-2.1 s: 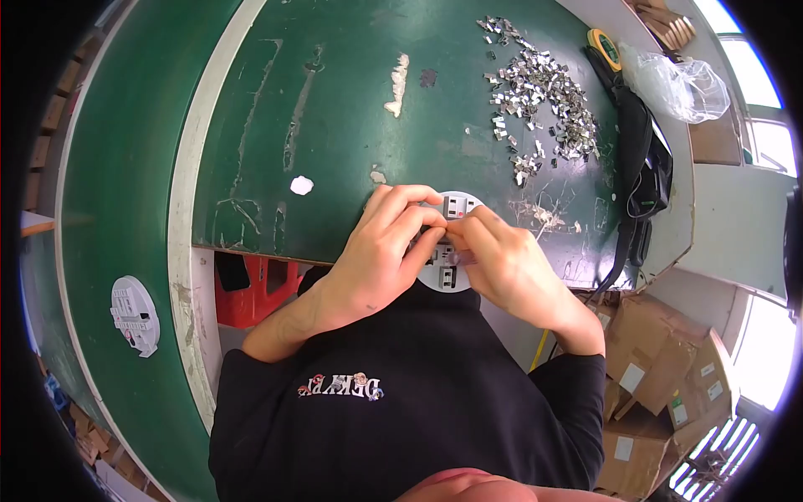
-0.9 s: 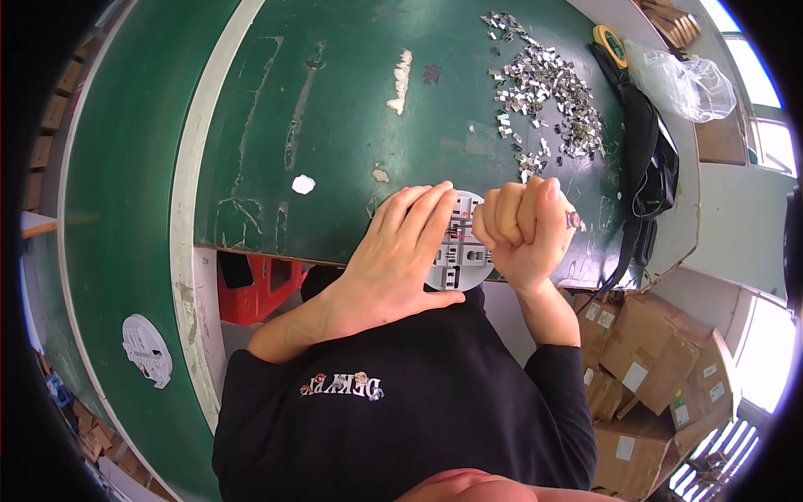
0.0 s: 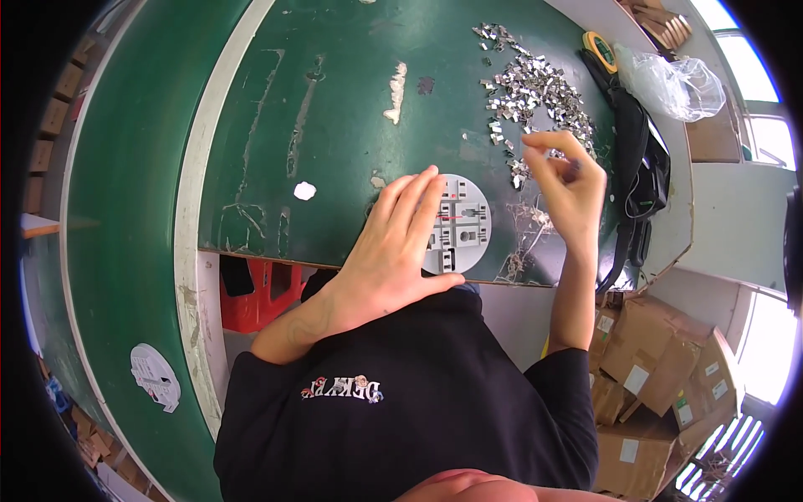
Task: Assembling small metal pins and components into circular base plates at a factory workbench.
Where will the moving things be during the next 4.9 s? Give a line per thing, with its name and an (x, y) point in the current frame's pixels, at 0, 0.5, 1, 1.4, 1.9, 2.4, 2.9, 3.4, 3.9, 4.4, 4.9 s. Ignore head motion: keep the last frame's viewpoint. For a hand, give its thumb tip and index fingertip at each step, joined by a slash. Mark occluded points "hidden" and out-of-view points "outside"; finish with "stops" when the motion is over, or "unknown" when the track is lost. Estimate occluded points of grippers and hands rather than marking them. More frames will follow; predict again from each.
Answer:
small purple-handled screwdriver: (563, 173) (531, 158) (534, 205) (520, 228) (513, 233) (489, 241) (473, 240) (480, 232) (564, 213) (545, 233) (563, 182)
small metal clip: hidden hidden (487, 188) (469, 216) (461, 220) (450, 218) (442, 214) (443, 212) hidden hidden hidden
left hand: (454, 275)/(446, 180) (453, 268)/(442, 181) (452, 253)/(456, 193) (441, 219)/(450, 214) (443, 220)/(451, 213) (432, 224)/(439, 215) (428, 221)/(430, 216) (428, 223)/(431, 214) (443, 245)/(444, 193) (448, 270)/(452, 177) (437, 268)/(444, 173)
right hand: (544, 151)/(537, 160) (507, 159)/(502, 143) (501, 199)/(492, 190) (480, 226)/(475, 216) (475, 229)/(473, 223) (468, 223)/(464, 217) (467, 225)/(456, 217) (463, 224)/(458, 217) (496, 199)/(507, 229) (513, 189)/(504, 243) (528, 162)/(526, 186)

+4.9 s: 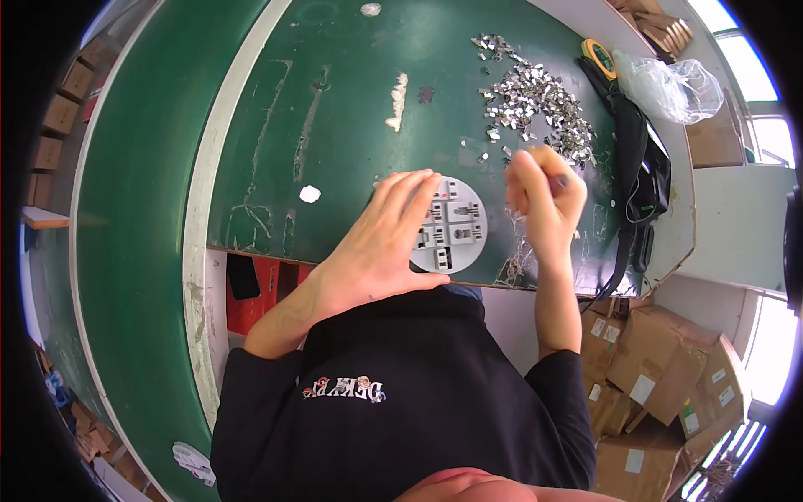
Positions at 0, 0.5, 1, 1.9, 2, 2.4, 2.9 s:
round gray plastic base plate: (440, 223) (177, 117) (79, 181) stops
small purple-handled screwdriver: (558, 183) (505, 162) (506, 176) (510, 193) (509, 193) (506, 197) (510, 188)
left hand: (438, 270)/(443, 177) (227, 132)/(163, 115) (444, 167)/(442, 124) (469, 175)/(468, 169) (469, 175)/(468, 169) (467, 175)/(468, 169) (469, 168)/(470, 164)
right hand: (524, 165)/(522, 188) (493, 161)/(489, 152) (490, 165)/(486, 155) (486, 172)/(487, 165) unknown

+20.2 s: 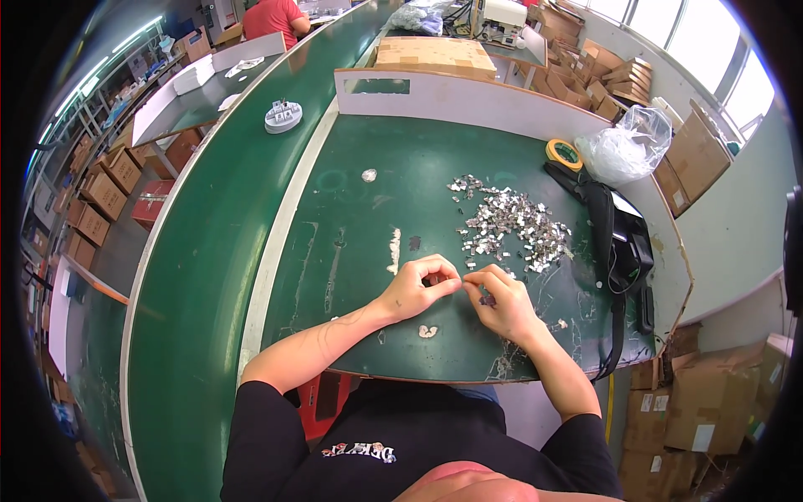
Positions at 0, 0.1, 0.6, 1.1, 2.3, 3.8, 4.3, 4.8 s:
small purple-handled screwdriver: (487, 300) (486, 300) (489, 301) (489, 301) (488, 305) (478, 311) (504, 288) (505, 292)
round gray plastic base plate: (282, 115) (282, 115) (282, 115) (282, 115) (282, 115) (313, 180) (479, 306) (388, 283)
round gray plastic base plate: hidden hidden hidden hidden hidden (306, 195) (434, 311) (432, 315)
left hand: (454, 285)/(456, 287) (454, 284)/(455, 287) (454, 284)/(455, 289) (454, 286)/(455, 289) (383, 197)/(384, 186) (318, 219)/(280, 175) (434, 348)/(413, 267) (365, 313)/(339, 252)
right hand: (469, 288)/(469, 280) (469, 288)/(468, 281) (469, 290)/(468, 282) (469, 290)/(468, 282) (469, 292)/(469, 286) (469, 294)/(467, 289) (491, 274)/(490, 267) (487, 280)/(484, 274)

